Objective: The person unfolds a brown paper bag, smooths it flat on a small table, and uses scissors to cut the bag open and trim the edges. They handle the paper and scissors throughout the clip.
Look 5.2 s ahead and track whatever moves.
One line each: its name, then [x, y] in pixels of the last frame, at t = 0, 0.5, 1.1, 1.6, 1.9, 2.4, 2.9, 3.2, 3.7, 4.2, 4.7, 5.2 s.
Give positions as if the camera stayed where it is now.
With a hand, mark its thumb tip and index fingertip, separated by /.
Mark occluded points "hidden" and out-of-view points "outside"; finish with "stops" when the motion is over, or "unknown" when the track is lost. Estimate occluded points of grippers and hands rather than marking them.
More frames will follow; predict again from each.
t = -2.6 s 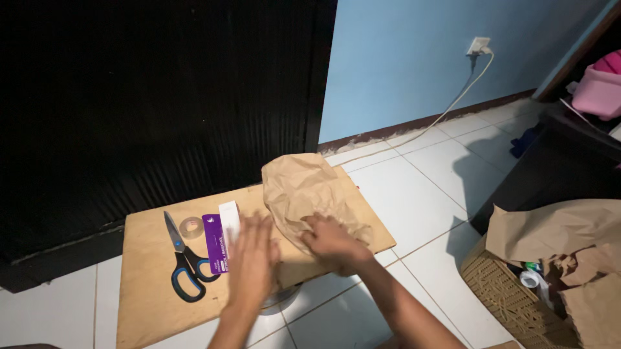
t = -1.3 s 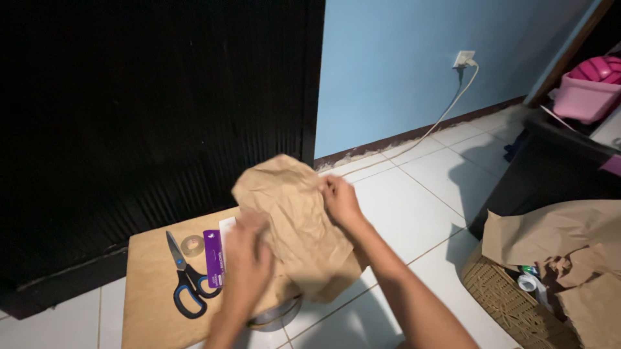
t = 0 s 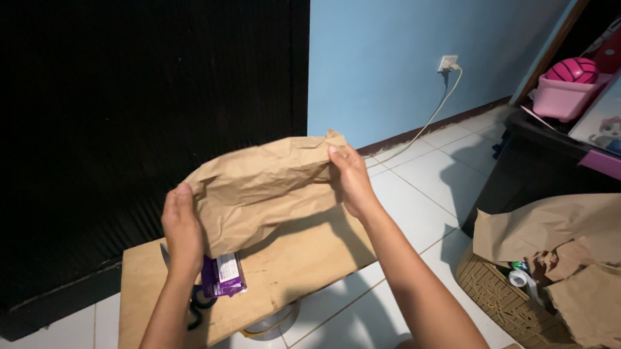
brown paper bag: [267, 191] [265, 186] [287, 182] [291, 182] [285, 188] [287, 182] [283, 174] [274, 168] [272, 171] [264, 182] [261, 170] [265, 168]
left hand: [184, 186]/[200, 193] [181, 181]/[196, 192] [212, 201]/[213, 196] [220, 203]/[222, 195] [211, 203]/[207, 194] [238, 206]/[244, 198] [258, 204]/[245, 183] [261, 204]/[256, 193] [257, 204]/[252, 186] [232, 181]/[239, 177] [256, 190]/[256, 192] [244, 184]/[211, 164]
right hand: [331, 147]/[321, 144] [346, 156]/[337, 162] [362, 147]/[353, 155] [370, 153]/[360, 154] [363, 161]/[371, 160] [270, 202]/[277, 185] [287, 186]/[286, 180] [272, 204]/[276, 181] [287, 193]/[285, 181] [279, 207]/[274, 196] [274, 188]/[272, 171] [294, 178]/[295, 165]

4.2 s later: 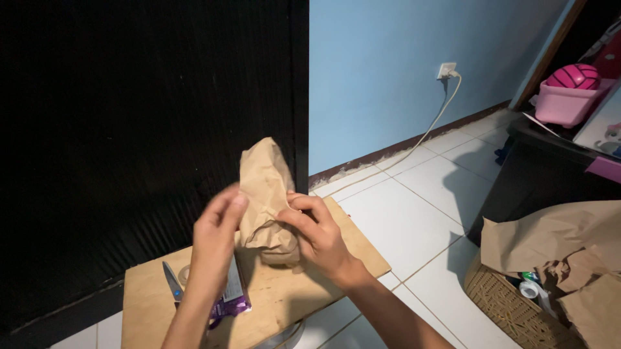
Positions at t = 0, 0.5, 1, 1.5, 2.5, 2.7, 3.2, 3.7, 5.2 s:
brown paper bag: [270, 200] [267, 188] [270, 186] [281, 192] [274, 223] [280, 207] [276, 206] [280, 217] [277, 243]
left hand: [237, 199]/[243, 194] [261, 208]/[262, 210] [249, 202]/[215, 183] [261, 193]/[258, 197] [257, 195]/[270, 208] [262, 204]/[272, 214] [254, 203]/[264, 210] [261, 199]/[269, 211] [254, 196]/[262, 210]
right hand: [285, 225]/[280, 215] [280, 206]/[277, 189] [301, 195]/[301, 182] [300, 197]/[304, 183] [297, 198]/[299, 192] [305, 186]/[306, 182] [280, 217]/[277, 196] [283, 212]/[284, 208] [264, 230]/[259, 219]

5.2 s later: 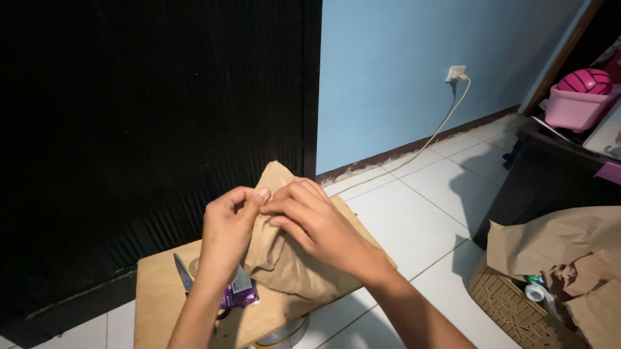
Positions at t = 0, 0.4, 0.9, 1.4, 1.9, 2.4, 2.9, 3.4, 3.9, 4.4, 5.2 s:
brown paper bag: [286, 238] [292, 242] [284, 223] [275, 199] [265, 188] [285, 194] [274, 192] [274, 202] [267, 199] [273, 201] [273, 206]
left hand: [264, 190]/[271, 205] [270, 203]/[276, 211] [263, 197]/[269, 200] [263, 189]/[266, 204] [266, 190]/[265, 198] [247, 185]/[265, 200] [264, 199]/[268, 192] [255, 198]/[259, 191] [250, 206]/[228, 187] [279, 220]/[269, 212] [271, 217]/[270, 217]
right hand: [274, 224]/[270, 213] [283, 208]/[278, 202] [288, 198]/[289, 189] [281, 197]/[288, 202] [271, 191]/[277, 193] [300, 186]/[295, 207] [275, 210]/[286, 218] [273, 220]/[283, 217] [289, 202]/[308, 210] [286, 201]/[302, 205] [289, 215]/[274, 201]

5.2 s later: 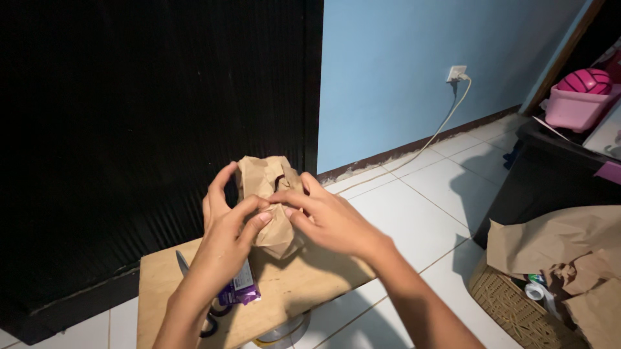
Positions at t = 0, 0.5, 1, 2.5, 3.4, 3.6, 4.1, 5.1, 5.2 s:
left hand: [271, 215]/[269, 216] [269, 209]/[269, 210] [265, 218]/[261, 203] [257, 205]/[245, 193] [197, 196]/[196, 181] [179, 190]/[186, 180] [200, 193]/[191, 182] [172, 185]/[196, 186] [147, 178]/[193, 182]
right hand: [288, 214]/[273, 200] [291, 221]/[294, 218] [288, 224]/[284, 209] [285, 215]/[293, 214] [343, 148]/[339, 157] [363, 145]/[358, 152] [355, 146]/[349, 149] [371, 145]/[366, 147] [375, 150]/[372, 150]

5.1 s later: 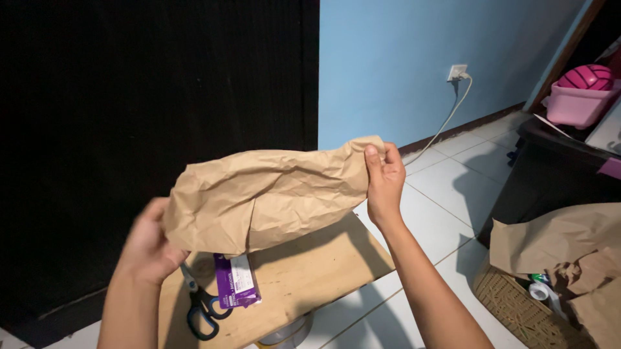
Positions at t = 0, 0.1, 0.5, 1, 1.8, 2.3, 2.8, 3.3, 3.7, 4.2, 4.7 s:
brown paper bag: [272, 199] [275, 198] [281, 197] [290, 198] [300, 174] [279, 176] [285, 206] [295, 214] [295, 211] [292, 195] [286, 198]
left hand: [172, 192]/[196, 193] [146, 186]/[193, 189] [205, 185]/[205, 177] [190, 197]/[202, 194] [140, 170]/[176, 168] [165, 152]/[178, 154] [243, 184]/[234, 161] [252, 189]/[239, 162] [258, 199]/[246, 187] [197, 175]/[185, 158] [221, 296]/[216, 300]
right hand: [371, 148]/[367, 150] [376, 152]/[372, 152] [371, 157]/[361, 160] [388, 152]/[372, 153] [415, 157]/[386, 150] [386, 169]/[366, 166] [314, 161]/[306, 131] [292, 150]/[284, 150] [291, 143]/[282, 145] [313, 143]/[314, 158] [319, 142]/[309, 145]

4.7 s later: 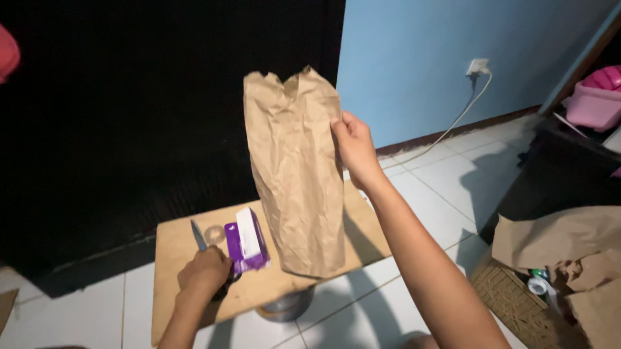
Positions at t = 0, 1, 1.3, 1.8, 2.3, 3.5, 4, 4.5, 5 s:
brown paper bag: [297, 173] [294, 145] [300, 112] [320, 93] [339, 82] [331, 92] [320, 94] [310, 103] [305, 106]
black and blue scissors: [207, 258] [180, 241] [221, 214] [299, 244] [280, 246] [295, 234] [297, 225] [299, 219] [298, 215]
left hand: [229, 262]/[223, 266] [188, 261]/[176, 276] [238, 248]/[231, 246] [286, 284]/[288, 256] [272, 289]/[267, 266] [290, 270]/[286, 256] [295, 258]/[290, 255] [296, 254]/[289, 249] [299, 255]/[292, 250]
right hand: [332, 121]/[322, 123] [337, 104]/[325, 102] [349, 84]/[338, 80] [380, 59]/[369, 49] [401, 49]/[391, 43] [388, 51]/[377, 47] [378, 54]/[367, 49] [366, 62]/[353, 50] [357, 65]/[345, 57]

